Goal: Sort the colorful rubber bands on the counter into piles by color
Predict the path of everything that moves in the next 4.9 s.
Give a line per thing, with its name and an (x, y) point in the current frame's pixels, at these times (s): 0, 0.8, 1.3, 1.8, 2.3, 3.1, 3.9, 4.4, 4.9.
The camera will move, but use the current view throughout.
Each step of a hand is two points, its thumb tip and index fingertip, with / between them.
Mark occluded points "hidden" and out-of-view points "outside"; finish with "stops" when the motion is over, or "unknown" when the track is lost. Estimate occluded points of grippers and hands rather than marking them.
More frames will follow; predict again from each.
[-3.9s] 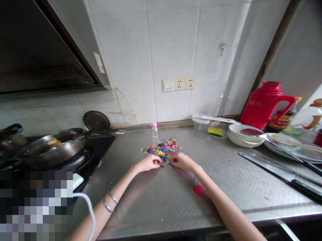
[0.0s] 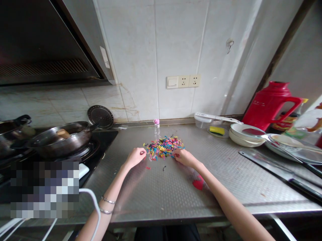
blue rubber band: (173, 157) (176, 164) stops
yellow rubber band: hidden hidden hidden hidden (176, 152) (187, 159) (189, 163) stops
red rubber band: hidden hidden hidden hidden hidden hidden (178, 148) (152, 164) (149, 171)
left hand: (146, 154)/(146, 156) (160, 153)/(161, 154) (174, 156)/(175, 155) (175, 155)/(177, 154) (175, 153)/(176, 153) (184, 159)/(185, 160) (156, 144)/(157, 145) (146, 148)/(147, 150) (145, 161)/(144, 160)
right hand: (177, 156)/(173, 157) (187, 153)/(183, 154) (187, 154)/(183, 153) (187, 155)/(183, 154) (186, 153)/(184, 153) (187, 149)/(185, 149) (180, 150)/(178, 150) (155, 165)/(151, 166) (157, 158)/(154, 159)

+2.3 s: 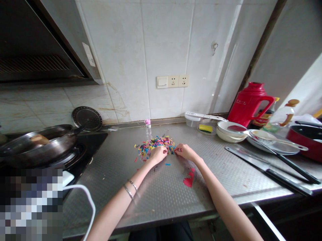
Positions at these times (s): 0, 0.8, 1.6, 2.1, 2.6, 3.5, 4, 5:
yellow rubber band: (168, 152) (177, 158) (179, 163) stops
red rubber band: hidden hidden (169, 148) (143, 166) (140, 173) stops
red rubber band: hidden hidden hidden hidden (147, 158) (145, 161) (141, 168) (142, 168)
left hand: (166, 153)/(168, 153) (175, 158)/(176, 159) (147, 145)/(148, 146) (137, 150)/(138, 151) (136, 163)/(136, 162) (139, 161)/(140, 162) (141, 161)/(143, 160) (139, 159)/(140, 159)
right hand: (177, 152)/(175, 152) (178, 148)/(176, 148) (171, 150)/(169, 150) (146, 166)/(142, 168) (148, 159)/(145, 160) (149, 161)/(144, 158) (143, 168)/(139, 164) (160, 148)/(158, 149)

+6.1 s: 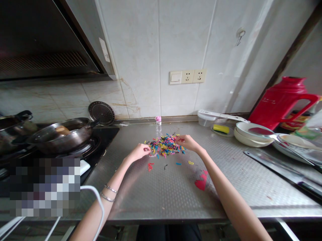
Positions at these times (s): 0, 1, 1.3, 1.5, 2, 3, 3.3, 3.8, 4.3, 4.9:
light pink rubber band: (150, 153) (138, 165) (138, 165) (138, 165) (138, 165) (138, 165) (138, 165) hidden hidden hidden
pink rubber band: hidden hidden hidden (168, 152) (140, 164) (136, 167) stops
yellow rubber band: hidden hidden hidden hidden hidden hidden (163, 151) (162, 154) (166, 152) (190, 159)
left hand: (151, 151)/(151, 153) (138, 155)/(139, 155) (139, 151)/(138, 153) (139, 149)/(138, 151) (141, 151)/(142, 153) (149, 154)/(149, 156) (148, 158)/(149, 159) (151, 157)/(150, 159) (150, 152)/(149, 154) (151, 152)/(150, 154)
right hand: (178, 142)/(176, 143) (167, 159)/(168, 159) (168, 156)/(169, 159) (169, 154)/(168, 157) (143, 165)/(142, 166) (168, 151)/(165, 152) (167, 153)/(164, 153) (167, 155)/(163, 156) (167, 152)/(165, 154) (194, 159)/(193, 160)

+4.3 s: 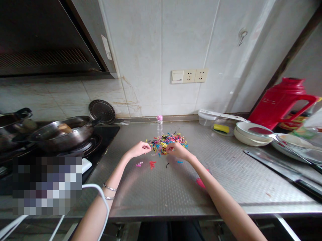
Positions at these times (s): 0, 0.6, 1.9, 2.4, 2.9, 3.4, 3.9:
yellow rubber band: (168, 151) (192, 158) (192, 161) hidden hidden hidden hidden
light pink rubber band: (150, 149) (152, 150) (145, 156) (140, 163) (140, 163) hidden hidden
left hand: (152, 150)/(151, 153) (153, 151)/(152, 153) (145, 157)/(143, 158) (141, 150)/(140, 152) (141, 147)/(140, 149) (136, 148)/(135, 151) (150, 157)/(152, 155)
right hand: (169, 151)/(167, 153) (195, 157)/(194, 159) (185, 151)/(184, 152) (163, 154)/(158, 154) (158, 152)/(153, 152) (140, 160)/(136, 159) (176, 149)/(172, 148)

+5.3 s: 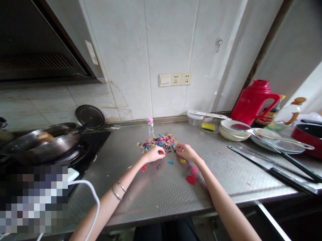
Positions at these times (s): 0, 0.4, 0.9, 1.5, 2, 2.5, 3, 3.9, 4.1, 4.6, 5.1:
blue rubber band: hidden (174, 148) (174, 149) (171, 161) (171, 162) (171, 162) hidden hidden hidden hidden hidden
yellow rubber band: hidden hidden hidden hidden hidden hidden hidden hidden hidden (141, 150) (134, 164)
left hand: (164, 155)/(165, 157) (156, 150)/(156, 151) (145, 145)/(144, 147) (142, 155)/(141, 154) (141, 153)/(141, 154) (143, 154)/(143, 154) (141, 152)/(141, 153) (132, 159)/(133, 159) (137, 154)/(138, 154) (140, 155)/(142, 155) (133, 163)/(133, 164)
right hand: (179, 153)/(175, 149) (179, 151)/(174, 149) (178, 152)/(173, 150) (174, 157)/(173, 159) (176, 155)/(174, 156) (178, 153)/(175, 154) (178, 153)/(175, 153) (170, 151)/(165, 151) (155, 153)/(152, 153) (148, 154)/(146, 153) (149, 153)/(146, 151)

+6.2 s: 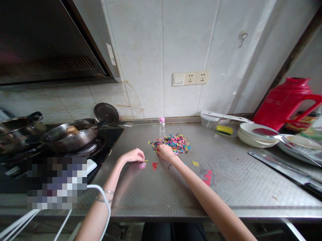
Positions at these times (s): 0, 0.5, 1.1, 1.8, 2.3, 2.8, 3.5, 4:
yellow rubber band: (145, 161) (159, 153) (194, 160) (195, 161) hidden hidden hidden hidden
left hand: (144, 161)/(144, 162) (159, 154)/(159, 155) (192, 159)/(191, 156) (154, 139)/(154, 139) (151, 141)/(151, 141) (150, 141)/(150, 141) (150, 143)/(151, 143) (151, 143)/(150, 144)
right hand: (159, 150)/(158, 152) (174, 143)/(172, 143) (202, 152)/(199, 152) (194, 148)/(191, 146) (192, 148)/(189, 149) (192, 146)/(189, 146) stops

